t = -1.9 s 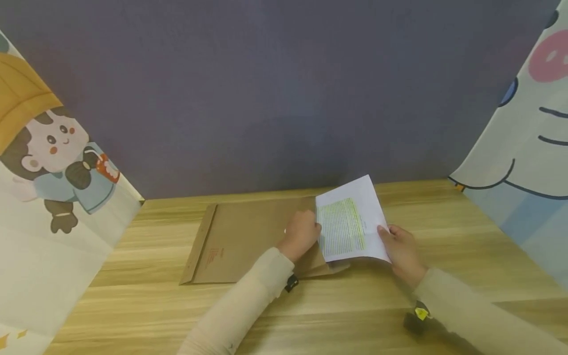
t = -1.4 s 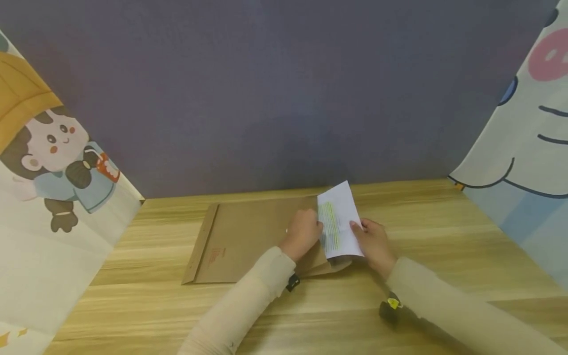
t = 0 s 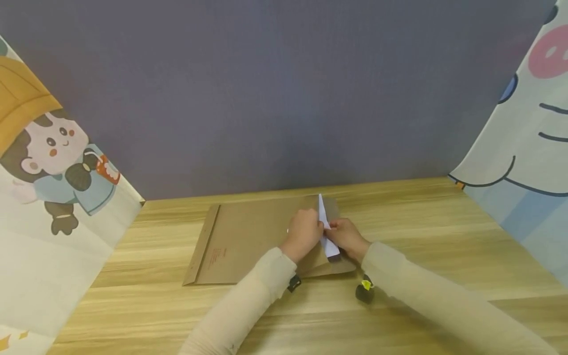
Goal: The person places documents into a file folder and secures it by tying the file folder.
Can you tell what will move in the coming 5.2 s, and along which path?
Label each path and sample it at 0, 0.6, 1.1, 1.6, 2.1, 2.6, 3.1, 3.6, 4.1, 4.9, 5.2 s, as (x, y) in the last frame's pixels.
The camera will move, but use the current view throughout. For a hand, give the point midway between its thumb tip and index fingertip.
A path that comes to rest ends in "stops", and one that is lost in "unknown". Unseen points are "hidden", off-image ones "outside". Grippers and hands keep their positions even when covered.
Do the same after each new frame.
brown string-tie file folder: (268, 239) (270, 237) (270, 238) (271, 237) (272, 238) (276, 245) stops
left hand: (320, 227) (323, 227) (323, 227) (324, 227) (330, 236) (330, 277) (337, 289) (337, 287) (326, 278) (335, 282) (335, 283)
right hand: (326, 234) (320, 236) (341, 238) (354, 250) (351, 253) (355, 256) (355, 260) (345, 260) (340, 268) (341, 261) (344, 255)

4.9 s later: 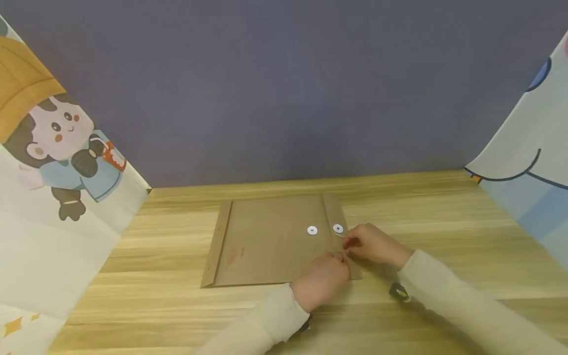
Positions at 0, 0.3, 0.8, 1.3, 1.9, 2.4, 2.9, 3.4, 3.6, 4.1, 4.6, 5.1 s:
left hand: (343, 272) (343, 274) (345, 275) (346, 277) (347, 280) (346, 281) (346, 286) (344, 288) (344, 289) (344, 287) (343, 283) (341, 291)
right hand: (349, 252) (352, 246) (352, 240) (352, 239) (343, 231) (348, 237) (334, 241) (322, 240) (319, 241) (314, 240) (308, 236) (306, 230)

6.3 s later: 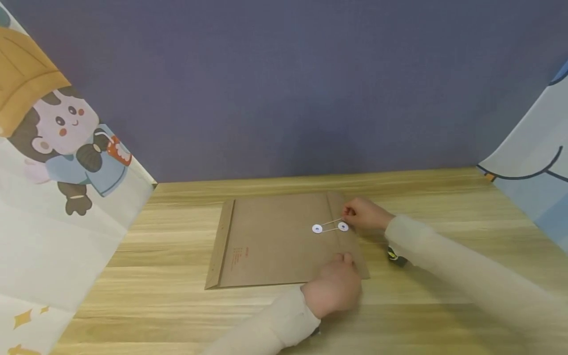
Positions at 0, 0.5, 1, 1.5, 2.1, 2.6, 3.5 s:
right hand: (348, 221) (359, 223) (356, 231) (344, 240) (320, 241) (314, 237) unknown

